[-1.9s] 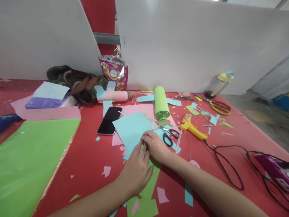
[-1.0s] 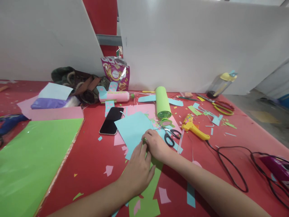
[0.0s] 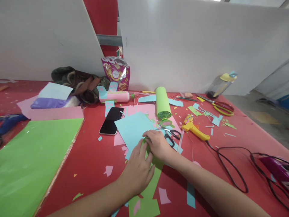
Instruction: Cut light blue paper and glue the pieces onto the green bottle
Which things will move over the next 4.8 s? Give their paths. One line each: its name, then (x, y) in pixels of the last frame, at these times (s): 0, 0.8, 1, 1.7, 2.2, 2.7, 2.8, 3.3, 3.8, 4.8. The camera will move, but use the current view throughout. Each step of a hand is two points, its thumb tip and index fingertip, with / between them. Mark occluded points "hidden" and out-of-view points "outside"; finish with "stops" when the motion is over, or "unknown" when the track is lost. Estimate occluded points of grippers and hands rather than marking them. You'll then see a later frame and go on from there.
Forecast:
right hand: (148, 138)/(143, 137) (147, 139)/(145, 140) (147, 141)/(144, 138) (149, 141)/(144, 135) (149, 142)/(145, 134) (148, 142)/(144, 135) (148, 142)/(144, 135) (149, 142)/(145, 135) (149, 142)/(145, 136) (151, 150)/(145, 140)

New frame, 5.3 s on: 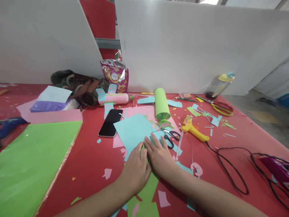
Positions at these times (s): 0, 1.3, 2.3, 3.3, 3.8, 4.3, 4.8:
small green paper sheet: (151, 169) (152, 173) (150, 174) (150, 176) stops
left hand: (146, 160)/(147, 152) (148, 160)/(148, 150) (145, 161)/(150, 152) (144, 160)/(147, 152) (144, 162)/(148, 158) (146, 163)/(150, 160) (143, 163)/(147, 159)
right hand: (148, 151)/(143, 142) (149, 155)/(144, 142) (151, 157)/(145, 147) (147, 159)/(142, 149) (148, 161)/(143, 151) stops

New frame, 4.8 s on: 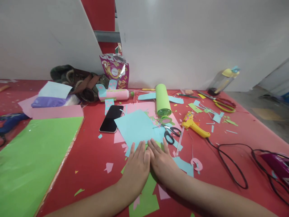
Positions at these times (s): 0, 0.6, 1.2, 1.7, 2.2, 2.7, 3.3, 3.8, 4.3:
small green paper sheet: (150, 171) (151, 173) (154, 163) (154, 164) (152, 163) (148, 155) (148, 156) (147, 157) (145, 158)
left hand: (144, 158)/(148, 154) (145, 161)/(149, 156) (146, 161)/(150, 155) (148, 162)/(149, 157) (146, 158)/(148, 150) (144, 150)/(145, 145) (145, 151)/(145, 145) (144, 150)/(145, 142) (142, 147)/(142, 138)
right hand: (149, 156)/(145, 148) (149, 157)/(146, 150) (161, 144)/(155, 140) (150, 145)/(150, 148) (149, 141)/(148, 144) (145, 135)/(145, 137) (148, 144)/(143, 137) (150, 148)/(143, 138) (147, 150)/(142, 138)

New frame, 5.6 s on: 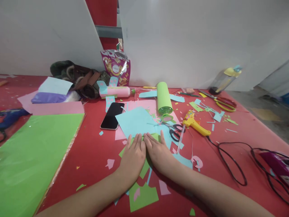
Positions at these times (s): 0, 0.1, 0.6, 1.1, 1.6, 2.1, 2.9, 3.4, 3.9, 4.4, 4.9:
left hand: (138, 148)/(143, 141) (139, 149)/(143, 142) (141, 151)/(145, 141) (142, 151)/(144, 140) (140, 151)/(144, 144) (140, 150)/(144, 146) (141, 152)/(145, 144) (142, 154)/(147, 146) (143, 153)/(147, 148) (144, 154)/(147, 150) (144, 156)/(147, 148)
right hand: (149, 148)/(142, 139) (150, 149)/(142, 140) (149, 148)/(141, 137) (151, 151)/(141, 137) (148, 151)/(141, 142) (146, 152)/(141, 143) (148, 152)/(142, 144) (147, 154)/(143, 146) (149, 154)/(144, 146) stops

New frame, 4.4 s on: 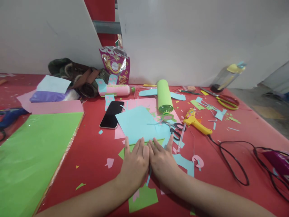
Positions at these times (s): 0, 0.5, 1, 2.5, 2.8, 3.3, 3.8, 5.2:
small green paper sheet: (148, 151) (148, 149) (148, 148) (147, 152) (147, 151) (143, 146) (145, 146) (147, 148)
left hand: (143, 153)/(147, 149) (144, 156)/(147, 147) (145, 157)/(148, 149) (146, 159)/(148, 156) (146, 160)/(147, 156) (146, 153)/(147, 150) (143, 149)/(147, 146) (148, 157)/(151, 147)
right hand: (150, 153)/(145, 147) (150, 152)/(145, 145) (151, 156)/(146, 146) (152, 147)/(150, 148) (153, 147)/(151, 147) (152, 136)/(151, 138) (151, 137)/(151, 140) (154, 153)/(148, 143)

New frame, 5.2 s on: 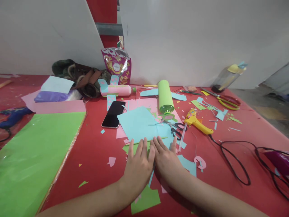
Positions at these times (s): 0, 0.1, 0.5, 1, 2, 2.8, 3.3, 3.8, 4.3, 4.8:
left hand: (149, 156)/(152, 146) (149, 156)/(151, 146) (149, 158)/(151, 146) (148, 157)/(150, 151) (148, 162)/(152, 155) (148, 165)/(153, 154) (147, 159)/(151, 158) (140, 148)/(146, 152) (141, 146)/(148, 145) (141, 142)/(146, 144)
right hand: (155, 153)/(149, 142) (155, 153)/(149, 143) (154, 151)/(150, 144) (155, 151)/(151, 144) (152, 160)/(149, 152) (156, 160)/(153, 155) (158, 148)/(156, 151) (158, 147)/(154, 148) (157, 144)/(152, 145) (153, 142)/(151, 142)

